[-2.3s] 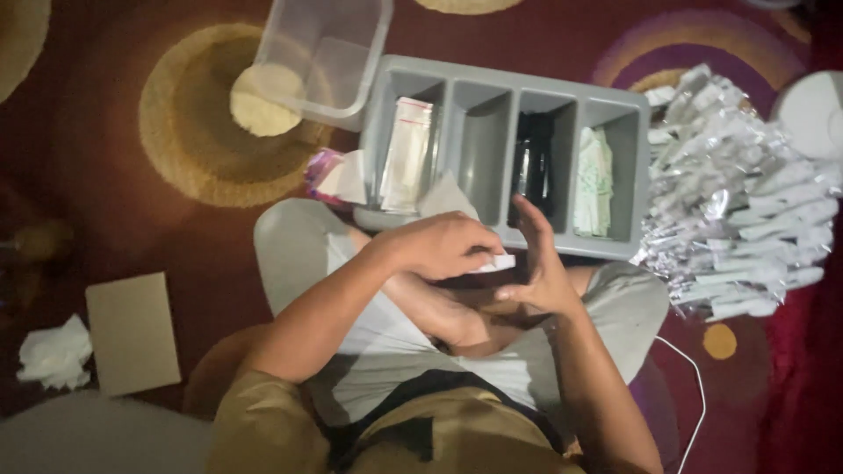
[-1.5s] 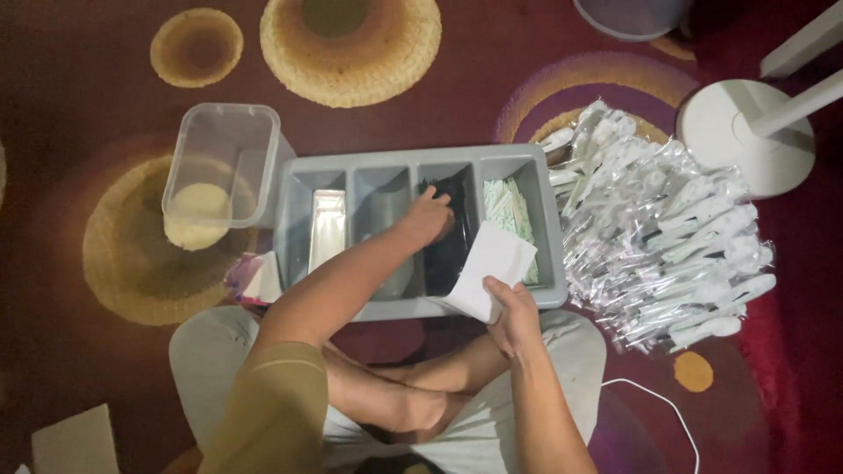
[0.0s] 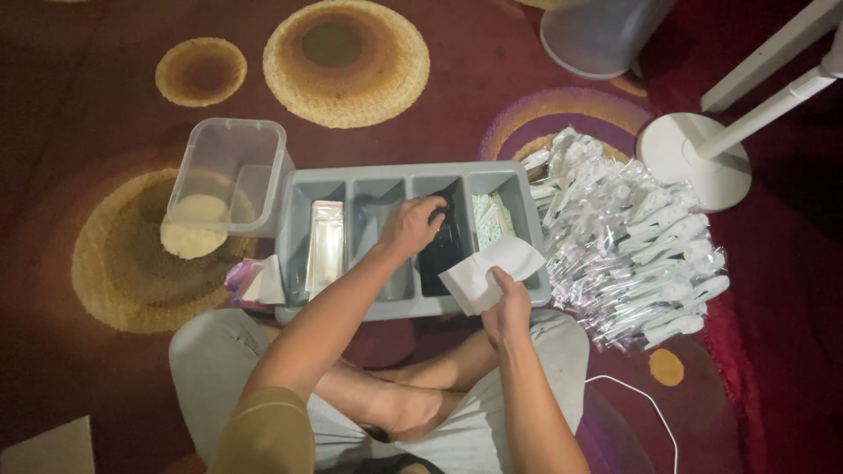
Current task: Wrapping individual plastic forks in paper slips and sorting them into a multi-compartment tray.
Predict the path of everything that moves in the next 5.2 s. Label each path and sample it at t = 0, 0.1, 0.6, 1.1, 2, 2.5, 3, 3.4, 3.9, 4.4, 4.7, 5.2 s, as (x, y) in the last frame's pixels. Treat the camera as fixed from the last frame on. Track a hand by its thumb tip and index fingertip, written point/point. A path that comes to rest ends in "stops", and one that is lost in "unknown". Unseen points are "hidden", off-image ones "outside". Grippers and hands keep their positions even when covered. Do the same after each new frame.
white paper napkin: (491, 273) (491, 272) (485, 268) (473, 270) (464, 282) (463, 283) (463, 284) (462, 293) (448, 291) (445, 273) (451, 272) (443, 279)
black plastic spork: hidden hidden (425, 239) (457, 274) (459, 279) (458, 287) (457, 291) (455, 295) (445, 300) (440, 295) (444, 297) (439, 308)
left hand: (440, 216)/(440, 207) (441, 212)/(440, 204) (436, 239)/(433, 231) (448, 287)/(446, 278) (445, 309)/(432, 309) (441, 323)/(434, 312) (446, 319)/(436, 315) (448, 324)/(437, 320) (447, 313)/(436, 312) (444, 300)/(434, 296) (444, 296)/(423, 281) (426, 264)/(421, 258)
right hand: (498, 261)/(513, 268) (494, 266)/(503, 266) (497, 259)/(495, 258) (476, 269)/(476, 259) (468, 274)/(474, 260) (462, 280)/(475, 263) (460, 281)/(471, 267) (479, 271)/(480, 268) (466, 286)/(464, 280) (448, 291)/(450, 280) (439, 290)/(449, 281) (433, 300)/(440, 290)

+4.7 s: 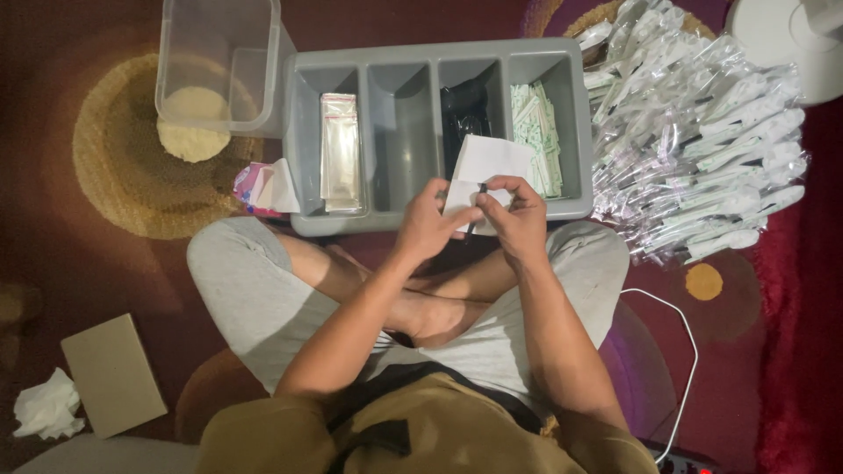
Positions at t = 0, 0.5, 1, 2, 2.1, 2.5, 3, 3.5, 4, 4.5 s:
white paper napkin: (487, 179) (477, 187) (479, 186) (461, 191) (461, 190) (465, 187) (478, 182) (490, 179) (492, 175) (503, 168)
black plastic spork: (477, 208) (471, 220) (466, 225) (464, 222) (464, 221) (462, 205) (472, 197) (478, 190) (486, 185) (499, 170)
left hand: (478, 207)/(453, 188) (457, 169)/(452, 161) (461, 179)/(471, 174) (462, 183)/(457, 158) (462, 174)/(456, 161) (455, 164)/(455, 154) (465, 178)/(457, 162) (456, 207)/(457, 199) (467, 213)/(456, 206) (478, 212)/(487, 204)
right hand: (472, 200)/(484, 189) (464, 211)/(472, 200) (460, 215)/(468, 203) (458, 219)/(497, 155) (457, 219)/(498, 154) (461, 213)/(495, 174) (463, 210)/(472, 174) (484, 200)/(496, 161) (476, 198)/(494, 162) (485, 177)/(514, 149)

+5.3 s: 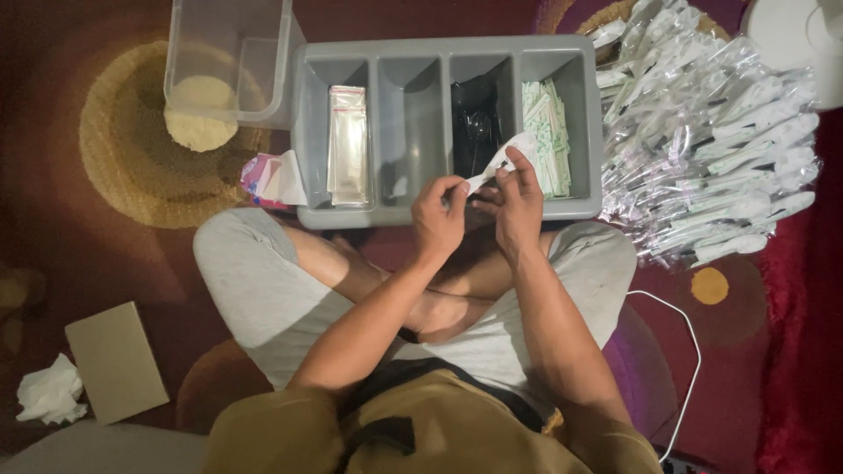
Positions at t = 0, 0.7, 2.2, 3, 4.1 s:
white paper napkin: (504, 161) (505, 158) (599, 149) (697, 174) (595, 165)
black plastic spork: (502, 166) (502, 161) hidden (694, 177) (587, 168)
left hand: (467, 185)/(465, 187) (461, 191)/(468, 187) (455, 191)/(453, 196) (550, 112)/(551, 104) (557, 194)/(563, 184)
right hand: (501, 172)/(511, 150) (485, 182)/(515, 144) (570, 173)/(620, 148) (668, 185)/(709, 170) (568, 190)/(600, 156)

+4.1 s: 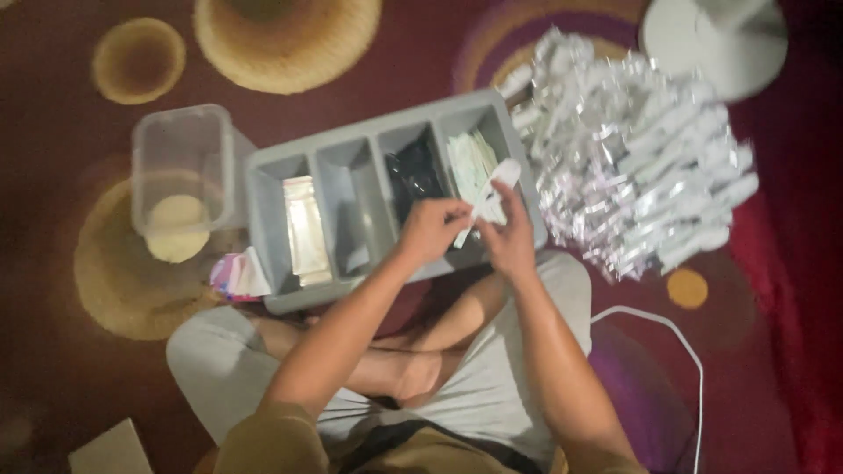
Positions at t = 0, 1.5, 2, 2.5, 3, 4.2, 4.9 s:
white paper napkin: (497, 192) (439, 211) (442, 207) (442, 208) (449, 207) (451, 207) (426, 216)
black plastic spork: (491, 196) (439, 214) (441, 211) (441, 213) (449, 209) (451, 208) (427, 218)
green-and-white wrapped toothpick: (464, 233) (425, 249) (427, 249) (426, 250) (434, 246) (434, 245) (417, 259)
clear plastic sleeve: hidden hidden hidden hidden hidden (296, 215) (324, 240)
left hand: (467, 225)/(470, 215) (251, 261)/(240, 258) (257, 266)/(244, 263) (250, 260)/(242, 259) (256, 255)/(248, 255) (301, 227)/(305, 224) (333, 250)/(318, 228)
right hand: (479, 220)/(500, 184) (434, 230)/(441, 200) (438, 229)/(443, 201) (438, 230)/(443, 202) (446, 227)/(453, 198) (446, 226)/(453, 196) (423, 239)/(429, 205)

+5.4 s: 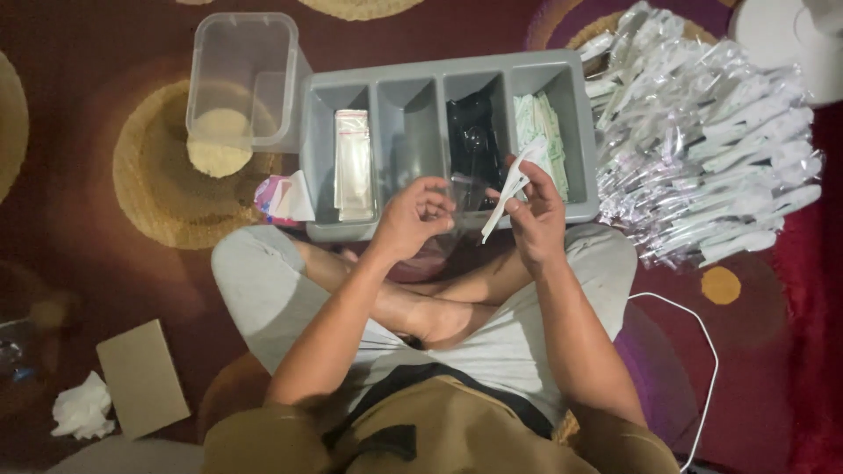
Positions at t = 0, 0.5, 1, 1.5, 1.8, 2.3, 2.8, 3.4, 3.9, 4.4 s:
white paper napkin: (516, 179) (491, 195) (569, 170) (521, 188) (517, 186) (468, 211) (442, 228) (440, 232) (439, 221) (435, 219)
black plastic spork: (515, 182) (490, 199) hidden hidden hidden (468, 215) (444, 232) (441, 236) (441, 227) (438, 225)
green-and-white wrapped toothpick: (493, 221) (479, 244) (534, 187) (486, 214) (482, 210) (463, 262) (452, 273) (454, 270) (458, 258) (453, 255)
clear plastic sleeve: (445, 211) (439, 259) (469, 275) (460, 219) (462, 208) (409, 172) (417, 178) (421, 203) stops
left hand: (451, 227)/(446, 187) (444, 253)/(462, 205) (473, 263)/(474, 252) (452, 211)/(453, 192) (460, 213)/(458, 193) (415, 181)/(404, 174) (427, 196)/(419, 187) (427, 209)/(423, 198) (431, 215)/(421, 205) (433, 228)/(425, 225)
right hand: (505, 202)/(524, 165) (489, 224)/(495, 183) (558, 177)/(587, 158) (513, 204)/(541, 180) (505, 201)/(533, 177) (468, 240)/(471, 199) (456, 255)/(444, 227) (454, 253)/(452, 209) (456, 246)/(472, 188) (450, 244)/(466, 192)

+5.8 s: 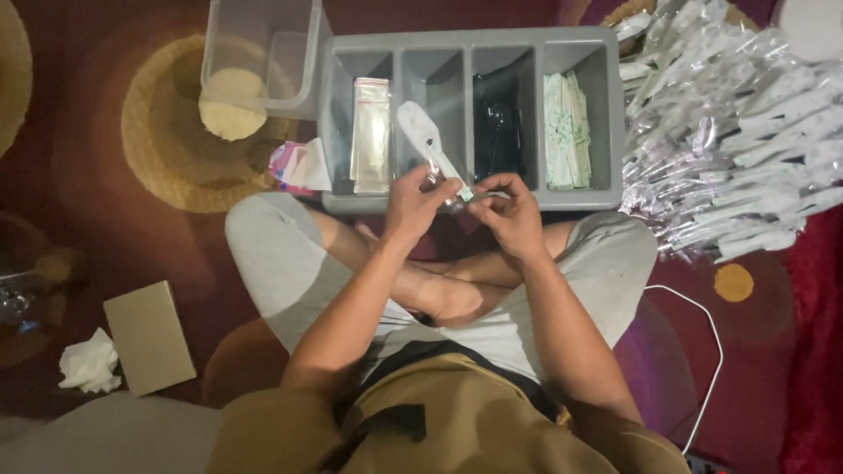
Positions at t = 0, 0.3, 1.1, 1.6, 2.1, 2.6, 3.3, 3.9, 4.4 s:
white paper napkin: (427, 140) (432, 142) (436, 141) (495, 227) (501, 223) (501, 213) (496, 179) (510, 156) (500, 159)
black plastic spork: (429, 142) (435, 144) (439, 145) (495, 229) (501, 225) (501, 216) (495, 182) hidden hidden
green-and-white wrapped toothpick: (457, 184) (460, 187) (457, 186) (474, 258) (478, 255) (477, 247) (479, 220) (492, 196) (484, 198)
clear plastic sleeve: (433, 154) (439, 158) (445, 163) (485, 241) (491, 236) (491, 227) (487, 198) (501, 176) (494, 179)
left hand: (461, 183)/(451, 183) (462, 188)/(450, 185) (465, 206)/(456, 204) (456, 278)/(456, 271) (460, 277)/(456, 270) (458, 271)/(453, 263) (471, 253)/(464, 246) (482, 243)/(475, 202) (480, 221)/(468, 201)
right hand: (470, 207)/(486, 185) (468, 211)/(482, 185) (468, 225)/(481, 184) (517, 178)/(510, 179) (552, 159)/(542, 167) (548, 163)/(537, 168) (582, 152)/(581, 156) (498, 178)/(509, 158) (491, 183)/(502, 164)

